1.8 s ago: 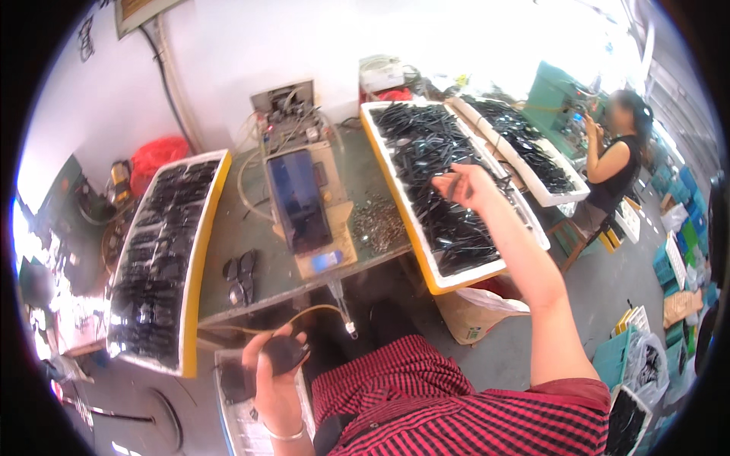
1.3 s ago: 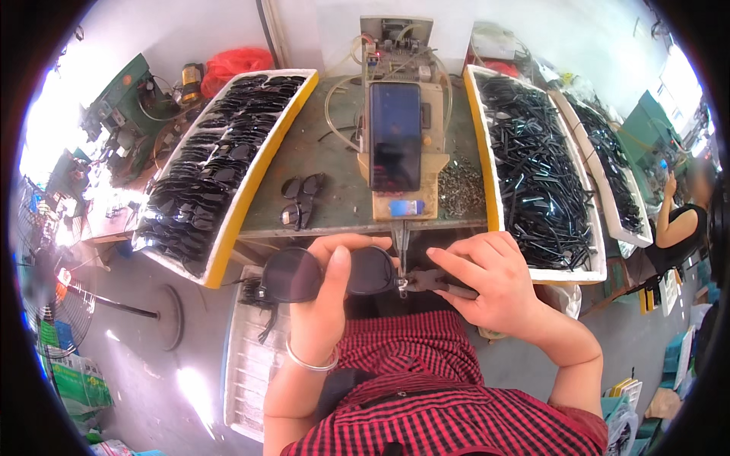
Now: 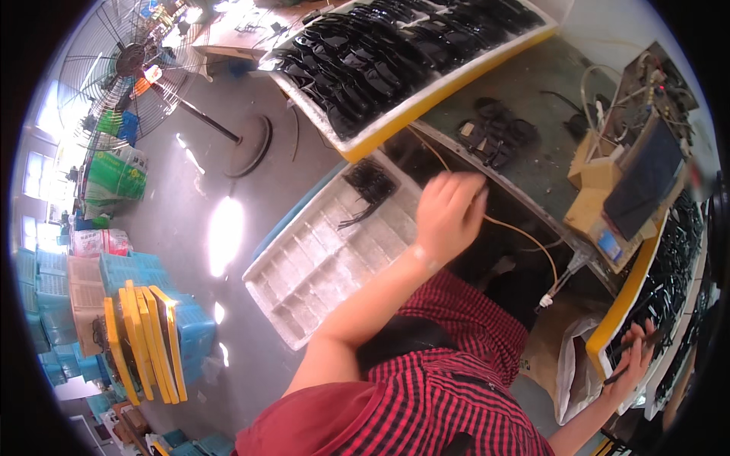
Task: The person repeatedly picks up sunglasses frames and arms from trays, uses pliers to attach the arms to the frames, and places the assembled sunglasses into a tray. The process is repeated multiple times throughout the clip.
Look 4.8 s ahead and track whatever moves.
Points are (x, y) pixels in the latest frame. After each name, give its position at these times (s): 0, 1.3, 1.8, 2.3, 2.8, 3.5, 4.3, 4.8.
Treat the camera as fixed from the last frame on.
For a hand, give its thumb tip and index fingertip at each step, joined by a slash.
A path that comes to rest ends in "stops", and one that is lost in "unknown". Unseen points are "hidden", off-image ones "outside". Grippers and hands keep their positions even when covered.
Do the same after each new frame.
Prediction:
metal pliers: (639, 345) (637, 371) (596, 378) (570, 351) (571, 321) (575, 334) stops
black sunglasses: hidden (347, 194) (519, 336) (500, 359) (503, 278) (511, 280) (511, 276) (510, 274)
black temple arm: hidden (369, 208) (579, 369) (547, 336) (554, 317) (561, 326) stops
left hand: (479, 192)/(475, 180) (348, 204)/(349, 198) (526, 339)/(530, 352) (474, 403)/(528, 320) (517, 280)/(525, 269) (528, 283)/(534, 270) stops
right hand: (640, 339)/(648, 322) (637, 364)/(649, 350) (566, 354)/(575, 344) (555, 339)/(549, 338) (554, 311)/(552, 310) (561, 323)/(559, 318) stops

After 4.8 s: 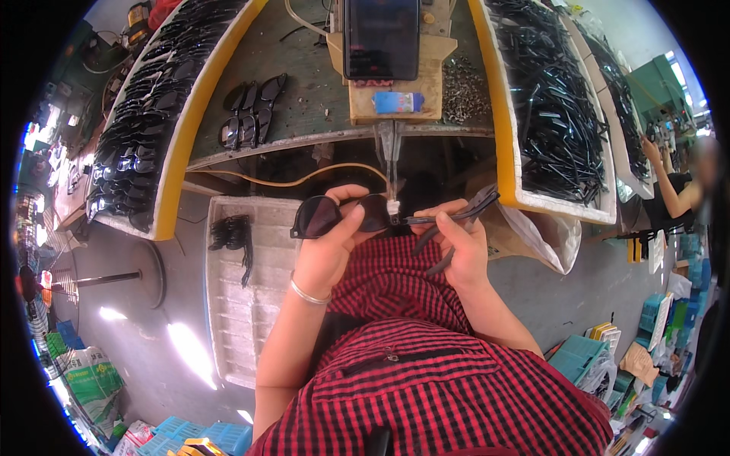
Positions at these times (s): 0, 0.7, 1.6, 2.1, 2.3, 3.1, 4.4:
metal pliers: (470, 212) (485, 239) (594, 122) (543, 179) (480, 227) (462, 229) (469, 258)
black sunglasses: (341, 215) (330, 256) (310, 174) (330, 214) (321, 243) (325, 232) (229, 102)
black temple arm: (443, 218) (434, 254) (552, 108) hidden hidden hidden hidden
left hand: (358, 209)/(363, 191) (347, 248)/(358, 217) (293, 192)/(318, 169) (295, 196)/(321, 230) (288, 218)/(317, 252) (312, 215)/(327, 243) (245, 101)/(218, 108)
right hand: (442, 215)/(437, 211) (456, 245)/(448, 243) (592, 98)/(581, 96) (536, 196)/(551, 144) (495, 235)/(496, 181) (457, 265)/(447, 219) (457, 269)/(452, 240)

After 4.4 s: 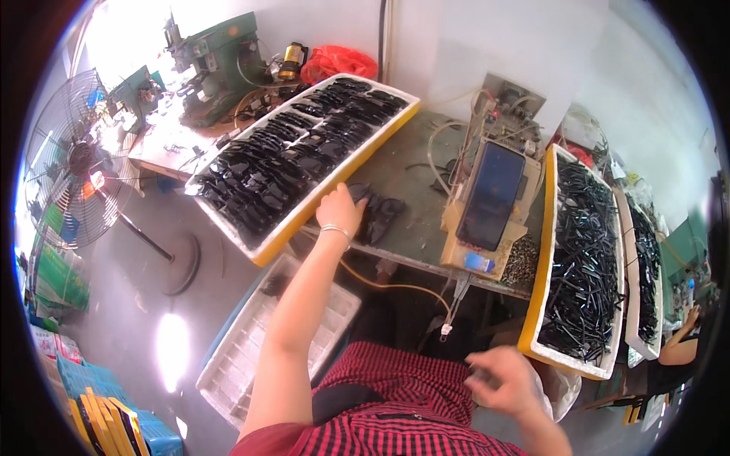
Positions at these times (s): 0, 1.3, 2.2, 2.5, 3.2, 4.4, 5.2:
metal pliers: (484, 375) (463, 379) (457, 373) (456, 368) (483, 395) (493, 346) (493, 344)
black sunglasses: (360, 207) (253, 122) hidden hidden hidden hidden hidden
small stack of black sunglasses fronts: (381, 219) (257, 122) hidden hidden hidden hidden hidden
black sunglasses: (355, 196) (247, 125) hidden hidden hidden hidden hidden
black sunglasses: hidden hidden hidden hidden (240, 341) (411, 316) (409, 321)
black temple arm: hidden hidden hidden hidden (275, 347) (467, 341) (466, 340)
left hand: (367, 203)/(344, 195) (239, 128)/(252, 117) (188, 278)/(185, 272) (270, 304)/(271, 307) (224, 324)/(237, 321) (429, 313)/(436, 306) (426, 316)/(434, 307)
right hand: (473, 381)/(477, 359) (452, 376)/(451, 370) (455, 370)/(451, 367) (450, 370)/(448, 366) (461, 404)/(459, 393) (466, 341)/(464, 337) (468, 340)/(463, 336)

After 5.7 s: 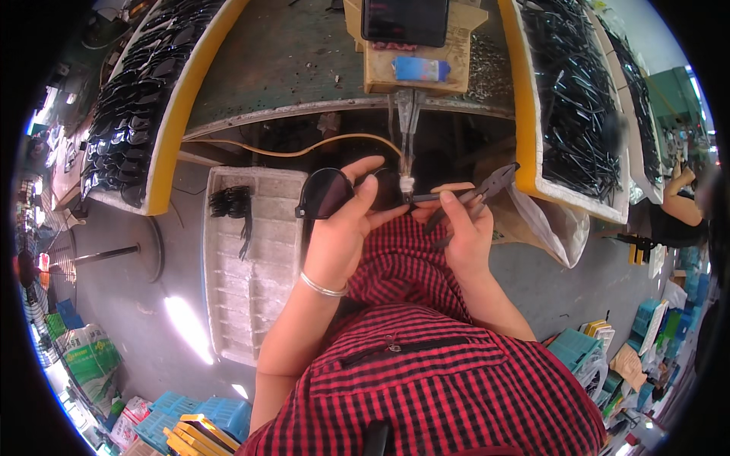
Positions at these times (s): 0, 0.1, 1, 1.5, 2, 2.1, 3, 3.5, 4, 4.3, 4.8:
metal pliers: (484, 193) (497, 185) (598, 119) (456, 221) (470, 231) (510, 168) (540, 183) (579, 133) (594, 165) (515, 212) (471, 207)
black sunglasses: (354, 192) (354, 191) (285, 232) (284, 231) (299, 217) (271, 207) (275, 73) stops
black sunglasses: hidden hidden hidden hidden hidden hidden hidden hidden (207, 262) (239, 277) (363, 229)
black temple arm: hidden hidden hidden hidden hidden hidden hidden hidden hidden (309, 204) (434, 229)
left hand: (369, 178)/(381, 160) (370, 178)/(381, 160) (274, 212)/(312, 148) (310, 204)/(330, 165) (316, 193)/(339, 157) (285, 182)/(300, 158) (278, 114)/(267, 103) (229, 229)/(231, 232) (202, 271)/(203, 265) (204, 280)/(221, 274) (388, 237)/(384, 199)

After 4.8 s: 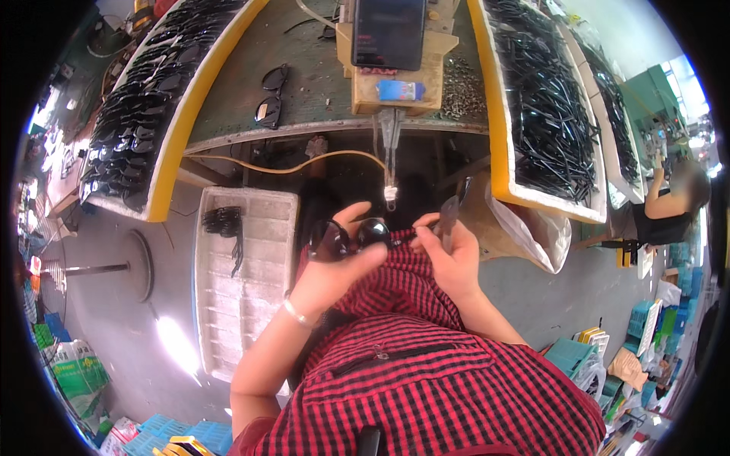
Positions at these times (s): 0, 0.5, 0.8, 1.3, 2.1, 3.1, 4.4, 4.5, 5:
metal pliers: (451, 213) (459, 190) (463, 190) (463, 190) (463, 188) (567, 126) (498, 93) (496, 83) (487, 156)
black sunglasses: (351, 237) (345, 204) (346, 205) (344, 207) (342, 204) (310, 238) (265, 202) (263, 185) (258, 92)
black temple arm: (417, 235) (429, 198) (429, 198) (430, 198) (429, 197) hidden hidden hidden hidden
left hand: (375, 242)/(370, 209) (361, 193)/(372, 178) (363, 189)/(375, 174) (363, 193)/(373, 176) (360, 192)/(372, 175) (311, 224)/(337, 202) (276, 186)/(275, 180) (285, 181)/(269, 167) (271, 87)/(260, 87)
right hand: (422, 229)/(420, 226) (423, 201)/(420, 193) (425, 200)/(423, 192) (426, 200)/(422, 192) (428, 199)/(422, 190) (560, 119)/(546, 112) (511, 115)/(511, 90) (513, 100)/(510, 75) (493, 188)/(501, 146)

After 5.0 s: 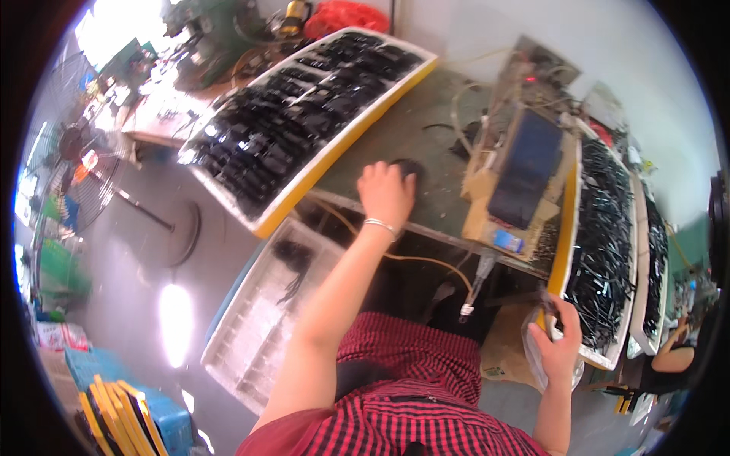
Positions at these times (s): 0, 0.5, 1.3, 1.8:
metal pliers: (545, 303) (598, 298) (600, 320) (496, 360)
black sunglasses: hidden (299, 267) (259, 298) (405, 331)
left hand: (410, 178)/(401, 172) (292, 275)/(291, 275) (248, 291)/(254, 289) (442, 333)/(423, 310)
right hand: (539, 328)/(558, 299) (591, 303)/(599, 284) (593, 318)/(603, 299) (470, 366)/(478, 350)

